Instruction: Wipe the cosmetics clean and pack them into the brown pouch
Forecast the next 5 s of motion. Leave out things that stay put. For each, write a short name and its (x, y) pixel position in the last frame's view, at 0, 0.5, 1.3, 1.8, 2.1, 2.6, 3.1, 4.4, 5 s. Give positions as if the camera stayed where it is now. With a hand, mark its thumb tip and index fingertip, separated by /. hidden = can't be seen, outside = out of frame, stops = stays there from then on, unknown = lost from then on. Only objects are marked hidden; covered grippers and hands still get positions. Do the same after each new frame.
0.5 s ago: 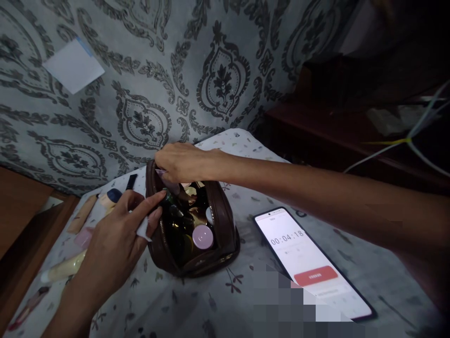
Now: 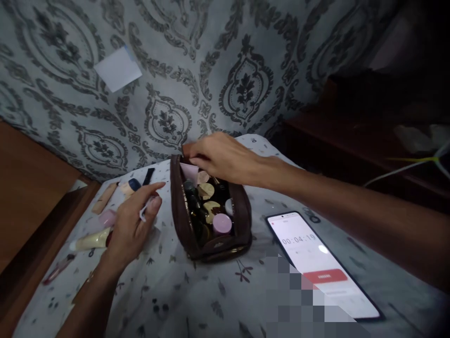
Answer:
black cosmetic tube: (148, 177) (148, 177) (148, 177) (150, 177) (137, 181) (157, 270) (132, 306) (135, 287) (154, 291)
white wipe: (148, 204) hidden hidden hidden hidden hidden (147, 325) outside (113, 333)
left hand: (160, 198)/(167, 187) (153, 296)/(157, 265) (131, 194)/(129, 199) (143, 188)/(139, 184) (121, 202)/(124, 204) (112, 321)/(121, 312) (145, 312)/(154, 283) outside/(117, 312) (102, 334)/(121, 313)
right hand: (196, 160)/(198, 168) (162, 292)/(168, 304) (140, 294)/(147, 306) (143, 295)/(147, 307) (137, 296)/(148, 303) (126, 299)/(147, 292) (124, 324)/(149, 327) (149, 316)/(142, 308) (156, 309)/(149, 303)

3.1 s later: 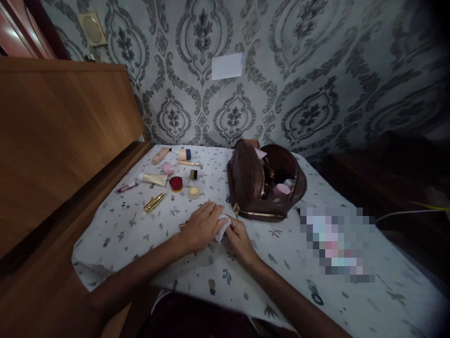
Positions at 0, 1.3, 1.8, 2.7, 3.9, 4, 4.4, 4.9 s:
black cosmetic tube: (190, 225) (190, 218) (204, 225) (201, 224) (198, 221) stops
white wipe: (221, 228) (182, 244) (198, 224) (197, 219) (189, 216) (184, 214) (190, 213) (187, 212)
left hand: (226, 219)/(226, 210) (192, 227)/(188, 221) (191, 222)/(204, 217) (196, 219)/(200, 214) (187, 219)/(191, 214) (182, 217)/(186, 212) (187, 218)/(193, 211) (185, 215)/(190, 209)
right hand: (217, 217)/(221, 230) (211, 230)/(206, 224) (213, 230)/(210, 224) (212, 231)/(211, 229) (211, 228)/(211, 230) (211, 228)/(211, 230) (211, 226)/(209, 223) (212, 226)/(208, 228)

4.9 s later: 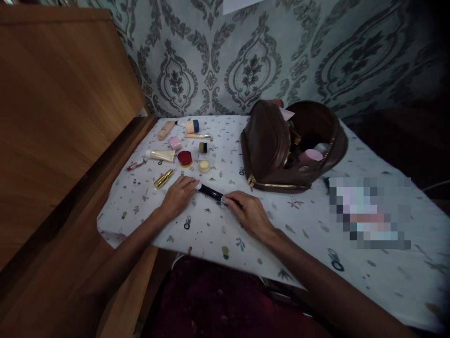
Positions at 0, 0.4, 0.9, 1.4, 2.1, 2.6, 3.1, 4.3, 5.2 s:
black cosmetic tube: (210, 192) (209, 193) (213, 197) (210, 200) (221, 193) stops
white wipe: (198, 186) (197, 186) (207, 194) (204, 200) (208, 211) (193, 190) (192, 196) (195, 193) (192, 196)
left hand: (197, 189)/(202, 184) (197, 190)/(202, 183) (202, 196)/(206, 195) (198, 200)/(204, 196) (223, 192)/(217, 184) (203, 179)/(205, 177) (194, 171)/(202, 184) (196, 178)/(191, 190) (196, 178)/(190, 191)
right hand: (226, 199)/(222, 201) (224, 205)/(222, 195) (224, 201)/(225, 200) (223, 205)/(221, 203) (220, 209)/(217, 207) (228, 196)/(227, 199) (226, 196)/(225, 192) stops

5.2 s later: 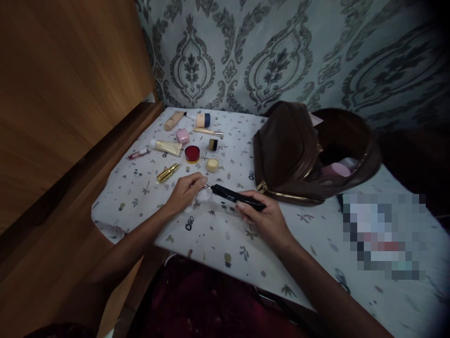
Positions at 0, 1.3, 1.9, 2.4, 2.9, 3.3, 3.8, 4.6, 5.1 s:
black cosmetic tube: (234, 197) (235, 198) (237, 198) (235, 199) (238, 199) (348, 191) outside (354, 98) hidden
white wipe: (200, 197) (202, 200) (196, 205) (196, 206) (198, 206) (269, 204) (308, 157) (323, 153) (318, 154)
left hand: (206, 177)/(198, 190) (212, 183)/(206, 193) (213, 186)/(211, 185) (213, 185)/(209, 188) (214, 187)/(207, 194) (287, 181)/(271, 186) (334, 135)/(328, 118) (345, 134)/(332, 126) (345, 133)/(325, 127)
right hand: (236, 201)/(235, 198) (237, 202)/(236, 199) (236, 202)/(236, 200) (237, 201)/(236, 203) (247, 200)/(240, 202) outside/(393, 185) outside (356, 102)/(348, 95) (341, 115)/(333, 121)

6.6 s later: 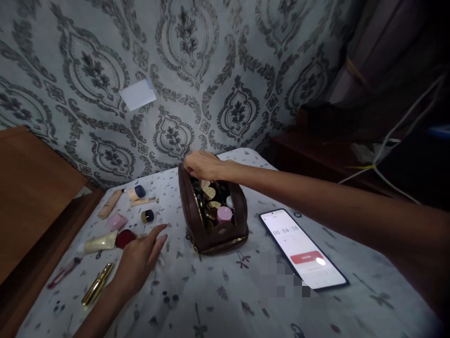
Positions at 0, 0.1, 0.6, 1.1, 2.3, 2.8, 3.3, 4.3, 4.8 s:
beige makeup brush: (143, 201) (143, 201) (143, 201) (145, 202) (167, 259) (168, 273) (167, 282) (172, 273) (172, 270)
white wipe: hidden hidden hidden hidden (138, 318) (127, 315) (118, 312) (122, 297) (119, 301)
left hand: (164, 234)/(167, 228) (165, 237)/(168, 231) (159, 239)/(163, 236) (136, 206)/(140, 201) (150, 278)/(158, 275) unknown
right hand: (195, 171)/(190, 173) (196, 172)/(191, 174) (193, 170)/(194, 174) (163, 288)/(169, 295) (146, 297)/(154, 290) (142, 306)/(152, 303) (145, 311)/(147, 290) (150, 300)/(153, 288) (153, 295)/(156, 284)

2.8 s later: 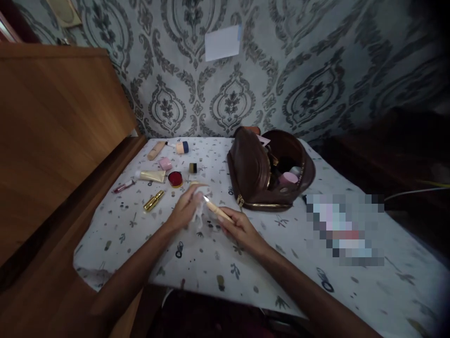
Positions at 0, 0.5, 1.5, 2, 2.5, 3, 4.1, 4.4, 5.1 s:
white wipe: (200, 220) (189, 217) (189, 211) (191, 211) (186, 215) stops
right hand: (216, 217)/(213, 222) (213, 222)/(206, 213) (217, 217)/(211, 214) (219, 215)/(214, 212) (218, 217)/(212, 214) stops

